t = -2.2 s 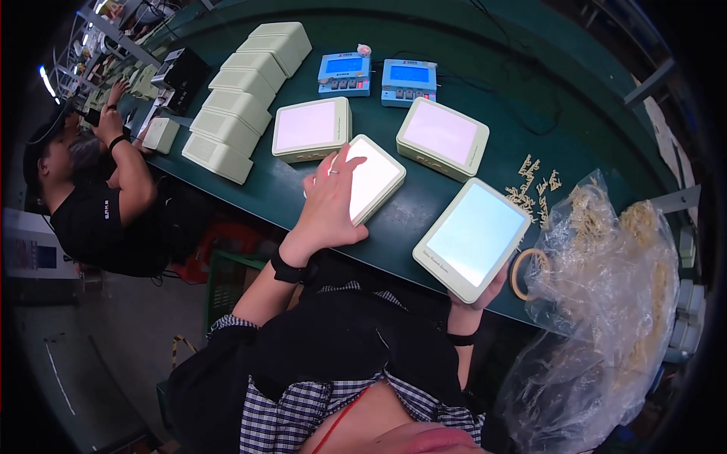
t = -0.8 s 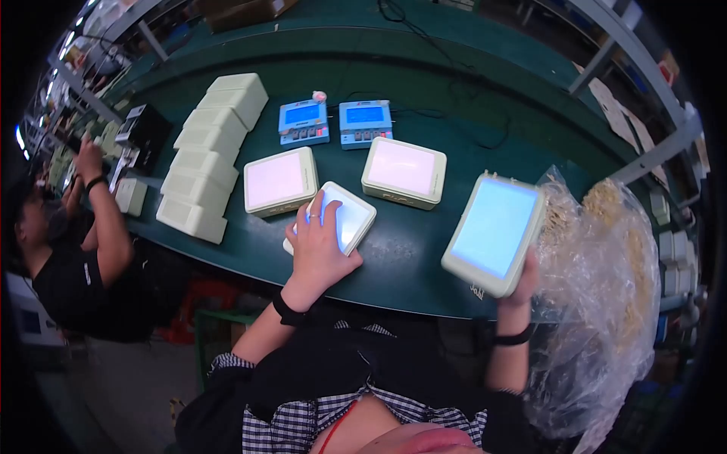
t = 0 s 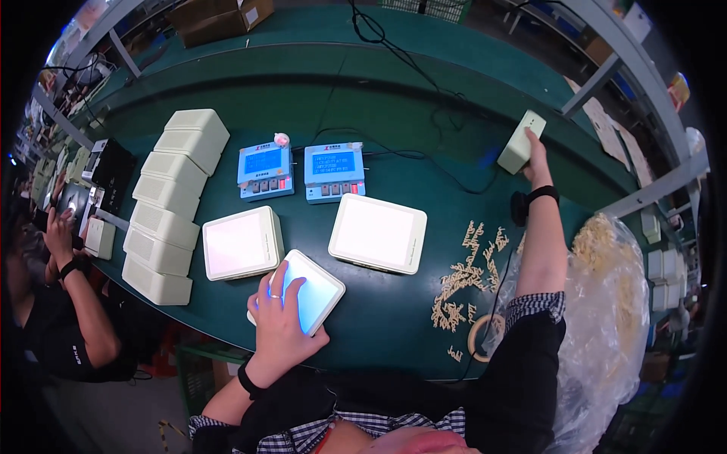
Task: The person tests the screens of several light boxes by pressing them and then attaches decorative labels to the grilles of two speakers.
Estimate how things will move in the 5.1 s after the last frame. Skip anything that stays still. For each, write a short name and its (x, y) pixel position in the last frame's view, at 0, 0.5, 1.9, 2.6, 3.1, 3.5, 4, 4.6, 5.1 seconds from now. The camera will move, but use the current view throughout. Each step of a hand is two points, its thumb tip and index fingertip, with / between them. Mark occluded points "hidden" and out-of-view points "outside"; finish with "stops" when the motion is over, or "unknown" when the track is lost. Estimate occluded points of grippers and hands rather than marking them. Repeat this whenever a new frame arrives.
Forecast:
pale green light box with screen: (520, 142) (529, 140) (554, 176) stops
pale green light box with screen: (300, 294) (298, 294) (370, 349) (519, 140) (533, 187) stops
pale green speaker with grille: (156, 281) (156, 281) (156, 281) (153, 300) (146, 285) (145, 299) (239, 323) (328, 314) (330, 315)
pale green speaker with grille: (158, 252) (158, 252) (158, 252) (156, 262) (152, 258) (153, 263) (273, 348) (369, 349) (367, 352)
gold script logo label: hidden hidden hidden hidden hidden hidden hidden (442, 298) (451, 313)
left hand: (313, 327)/(300, 282) (313, 327)/(301, 281) (259, 262)/(204, 216) (161, 286)/(144, 254) (165, 258)/(124, 252) (150, 281)/(123, 254) (258, 376)/(257, 324) (342, 368)/(384, 322) (357, 372)/(376, 319)
right hand: (527, 125)/(521, 129) (536, 130)/(541, 135) (453, 288)/(483, 253) (520, 144)/(537, 139) (545, 179)/(549, 149) (436, 381)/(441, 343) (435, 315)/(448, 300) (437, 307)/(439, 297) (446, 323)/(448, 310)

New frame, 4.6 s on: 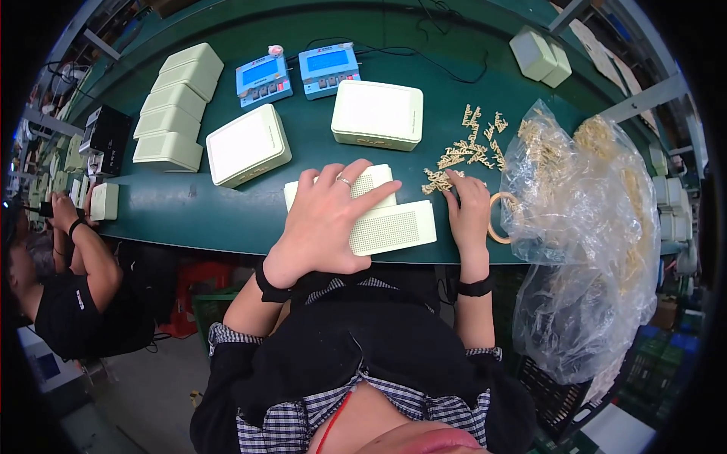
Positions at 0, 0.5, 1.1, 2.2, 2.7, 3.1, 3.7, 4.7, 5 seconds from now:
gold script logo label: (452, 180) (462, 182) (354, 198) (329, 197) (325, 196) (325, 190) (348, 201) (340, 202) (340, 202)
left hand: (358, 250)/(396, 186) (374, 247)/(387, 173) (366, 237)/(355, 222) (297, 219)/(284, 201) (306, 203)/(295, 184) (330, 190)/(318, 159) (347, 207)/(337, 191) (277, 212)/(262, 184) (284, 210)/(272, 186)
right hand: (448, 191)/(448, 179) (459, 193)/(459, 179) (368, 199)/(359, 176) (349, 197)/(340, 186) (345, 198)/(338, 187) (347, 189)/(339, 172) (354, 200)/(352, 185) (459, 186)/(458, 165) (442, 184)/(444, 175)

